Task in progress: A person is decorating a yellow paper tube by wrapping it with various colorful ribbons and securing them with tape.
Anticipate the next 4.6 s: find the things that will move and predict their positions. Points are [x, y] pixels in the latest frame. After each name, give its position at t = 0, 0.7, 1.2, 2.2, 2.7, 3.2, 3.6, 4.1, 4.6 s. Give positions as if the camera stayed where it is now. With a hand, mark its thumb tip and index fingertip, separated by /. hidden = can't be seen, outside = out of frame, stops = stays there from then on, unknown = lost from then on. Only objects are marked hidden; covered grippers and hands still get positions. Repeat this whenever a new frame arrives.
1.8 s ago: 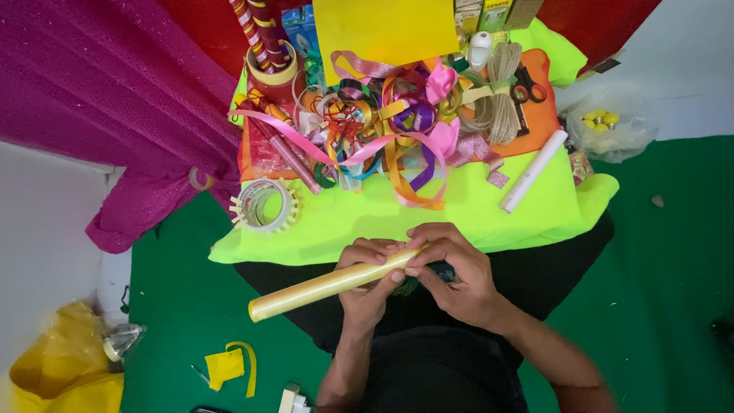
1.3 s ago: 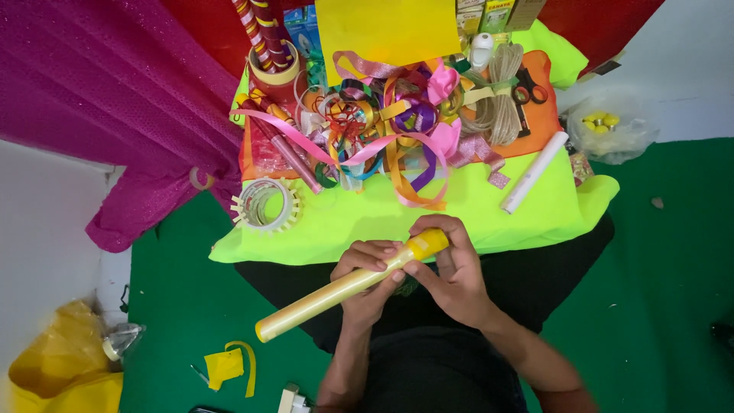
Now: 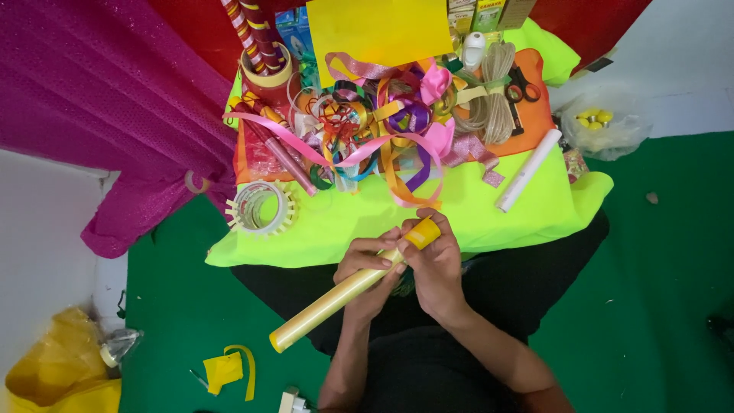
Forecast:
yellow paper tube: [356, 285] [347, 270] [361, 228] [390, 192] [385, 196] [372, 204] [375, 202] [361, 206] [360, 217]
left hand: [406, 263]/[388, 269] [402, 268]/[379, 251] [409, 240]/[396, 222] [382, 201]/[389, 183] [380, 200]/[384, 180] [353, 179]/[387, 176] [353, 170]/[389, 176] [337, 171]/[365, 179] [336, 183]/[362, 191]
right hand: [396, 244]/[418, 212] [422, 256]/[419, 237] [410, 252]/[410, 230] [404, 242]/[395, 224] [397, 243]/[385, 229] [387, 247]/[378, 239] [390, 237]/[380, 250] [419, 209]/[414, 210] [438, 131]/[439, 122]

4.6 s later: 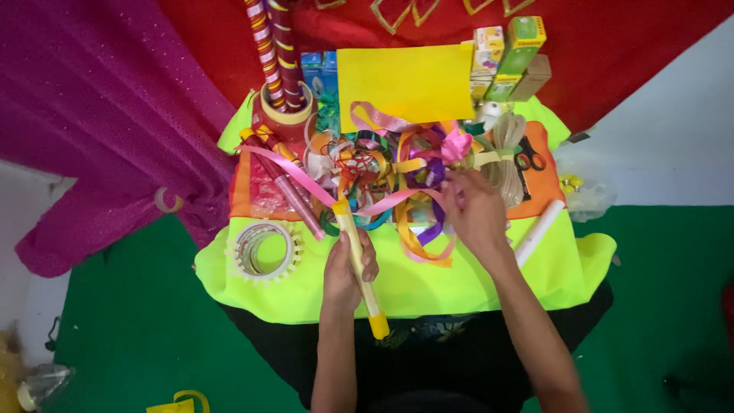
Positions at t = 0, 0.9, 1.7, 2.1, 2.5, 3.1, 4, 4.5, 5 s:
yellow paper tube: [360, 267] [354, 270] [353, 269] [352, 269] [352, 272] [351, 272] [347, 276] [339, 272] [330, 271]
glittery pink ribbon: [380, 118] [380, 118] [380, 118] [380, 118] [380, 118] [364, 130] [373, 142] [372, 197] [369, 188]
thin clear tape ring: hidden [313, 132] [322, 130] [351, 126] [340, 147] hidden hidden hidden hidden
left hand: [337, 229]/[364, 239] [328, 231]/[356, 239] [334, 233]/[352, 233] [333, 234]/[352, 236] [332, 236]/[353, 237] [328, 235]/[357, 236] [331, 243]/[352, 236] [341, 241]/[332, 228] [328, 241]/[317, 231]
right hand: [444, 187]/[444, 178] [379, 150]/[377, 145] [350, 145]/[340, 140] [370, 122]/[357, 113] [389, 172]/[394, 161] [375, 149]/[373, 140] [387, 132]/[364, 129] [381, 261]/[361, 232] [463, 134]/[464, 130]

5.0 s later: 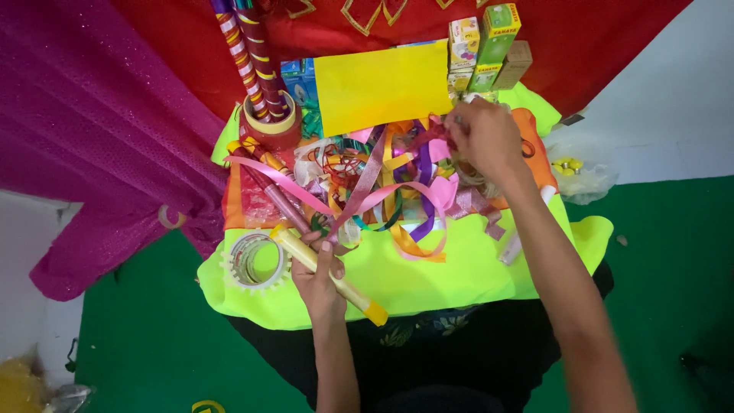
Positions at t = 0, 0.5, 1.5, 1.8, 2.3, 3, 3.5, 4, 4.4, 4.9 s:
yellow paper tube: [328, 274] [328, 275] [339, 248] [316, 239] [229, 218] [242, 185] [235, 137] [300, 138] [321, 145] [403, 146]
dark red ribbon: [430, 134] [423, 144] [398, 179] [378, 196] [352, 169] [361, 146] [331, 126] [347, 163] [356, 163] [345, 162]
wide pink satin ribbon: [439, 150] [439, 150] [439, 150] [439, 150] [439, 150] [439, 150] [447, 145] [459, 132] [471, 119] [448, 133]
left hand: [324, 244]/[312, 236] [325, 245]/[315, 235] [370, 227]/[352, 194] [338, 208]/[327, 197] [222, 178]/[226, 177] [255, 144]/[251, 144] [242, 84]/[237, 82] [330, 122]/[324, 123] [348, 136]/[335, 135] [428, 144]/[429, 118]
right hand: [452, 128]/[453, 125] [430, 131]/[428, 129] [386, 170]/[379, 170] [391, 187]/[389, 184] [442, 169]/[434, 163] [460, 135]/[450, 117] [442, 140]/[459, 154] [481, 142]/[474, 131] [500, 125]/[483, 98] [461, 147]/[456, 103]

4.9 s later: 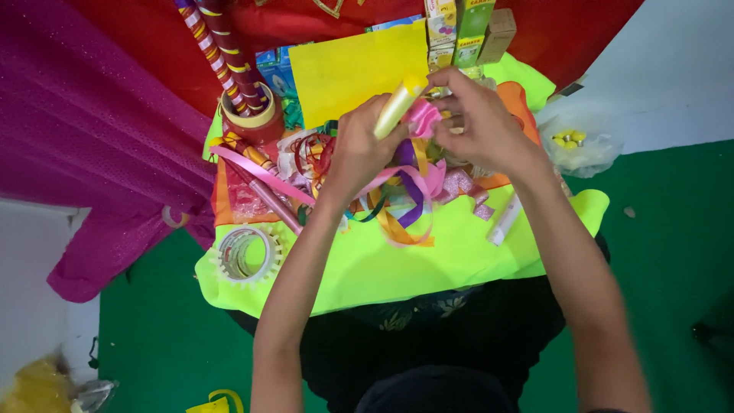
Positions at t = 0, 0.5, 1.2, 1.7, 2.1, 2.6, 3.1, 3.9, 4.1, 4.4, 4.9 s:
yellow paper tube: [378, 135] [366, 134] [319, 84] [314, 58] [360, 69] [376, 102] [359, 113] [357, 117] [356, 118] stops
wide pink satin ribbon: [422, 118] [423, 117] [403, 53] [384, 51] [439, 90] [496, 129] [459, 200] stops
metallic blue ribbon: hidden hidden hidden hidden hidden hidden [432, 108] [432, 108] [432, 108] [433, 110] [448, 66]
left hand: [404, 131]/[402, 104] [387, 120]/[386, 106] [346, 42]/[342, 27] outside [409, 19]/[402, 1] [423, 84]/[413, 74] [398, 88]/[393, 83] [397, 90]/[390, 88] [393, 91]/[388, 88] stops
right hand: [439, 132]/[429, 86] [457, 121]/[445, 91] [466, 98]/[466, 74] [405, 125]/[427, 37] [454, 102]/[449, 58] [498, 127]/[488, 103] [461, 137]/[459, 112] [460, 113]/[458, 109] [455, 115]/[450, 111] [454, 111]/[447, 103] [485, 64]/[477, 31]

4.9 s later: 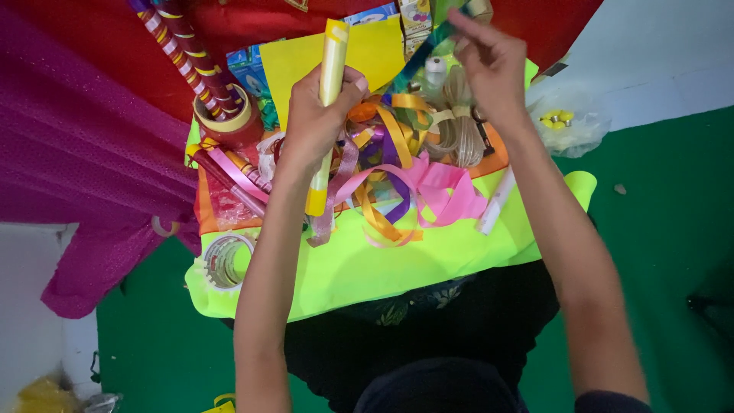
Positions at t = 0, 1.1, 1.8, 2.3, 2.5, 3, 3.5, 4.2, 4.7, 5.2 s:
yellow paper tube: [327, 118] [365, 121] [308, 80] [275, 56] [290, 62] [263, 128] [248, 145] [184, 102] [224, 122] [258, 131]
dark red ribbon: hidden [306, 157] [306, 157] [306, 157] [306, 157] [306, 157] [291, 169] [225, 82] [265, 104] [293, 119]
metallic blue ribbon: [422, 55] [412, 96] [432, 45] [412, 40] [384, 59] [366, 140] [399, 146] [386, 140] [376, 136] [382, 108]
green ribbon strip: hidden [423, 97] [383, 76] [351, 58] [366, 74] stops
left hand: [363, 86]/[359, 84] [411, 112]/[408, 89] [347, 59]/[332, 28] outside/[309, 4] [330, 33]/[313, 17] [289, 122]/[289, 99] [282, 143]/[280, 128] [214, 61]/[204, 50] [252, 89]/[245, 82] [277, 123]/[280, 102]
right hand: [465, 49]/[453, 15] [433, 85]/[459, 51] [550, 41]/[562, 19] [523, 81]/[534, 65] [474, 111]/[460, 96] [432, 160]/[417, 133] [312, 167]/[315, 167] [351, 144]/[334, 124] [386, 157]/[369, 120] [389, 134]/[380, 133]

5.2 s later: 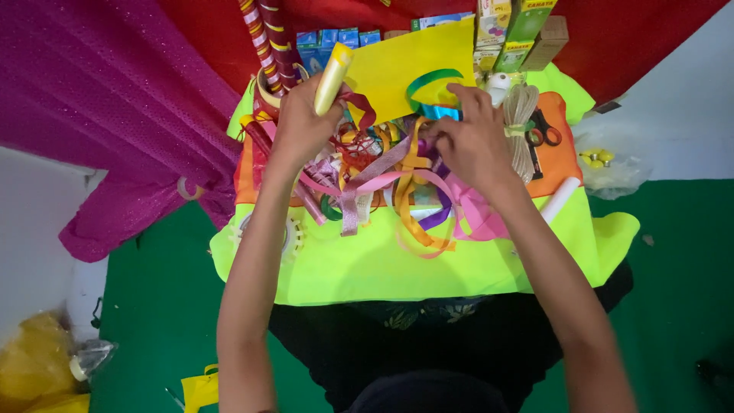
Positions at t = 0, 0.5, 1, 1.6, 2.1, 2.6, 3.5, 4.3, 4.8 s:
yellow paper tube: [318, 115] [320, 120] [335, 127] [373, 143] [267, 79] [197, 75] [103, 118] [351, 217] [375, 254]
dark red ribbon: [358, 109] [360, 110] [371, 122] [361, 132] [349, 142] stops
metallic blue ribbon: [439, 112] [440, 107] [434, 113] [440, 115] [444, 116] [439, 128] [483, 145] stops
shiny magenta ribbon: [427, 147] [427, 147] [427, 147] [431, 132] [333, 59] [281, 77] [86, 53] [384, 207] [405, 244]
left hand: [337, 110]/[344, 90] [338, 113]/[344, 92] [362, 120]/[354, 94] [417, 139]/[423, 124] [305, 40]/[274, 14] [222, 19]/[207, 20] outside/[6, 102] [395, 209]/[381, 190] [415, 256]/[411, 235]
right hand: [442, 139]/[433, 137] [447, 128]/[442, 124] [443, 129]/[439, 133] [447, 113]/[440, 126] [441, 131]/[444, 121] [444, 138]/[437, 115] [412, 145]/[414, 141] [394, 215]/[390, 181] [435, 237]/[411, 216]

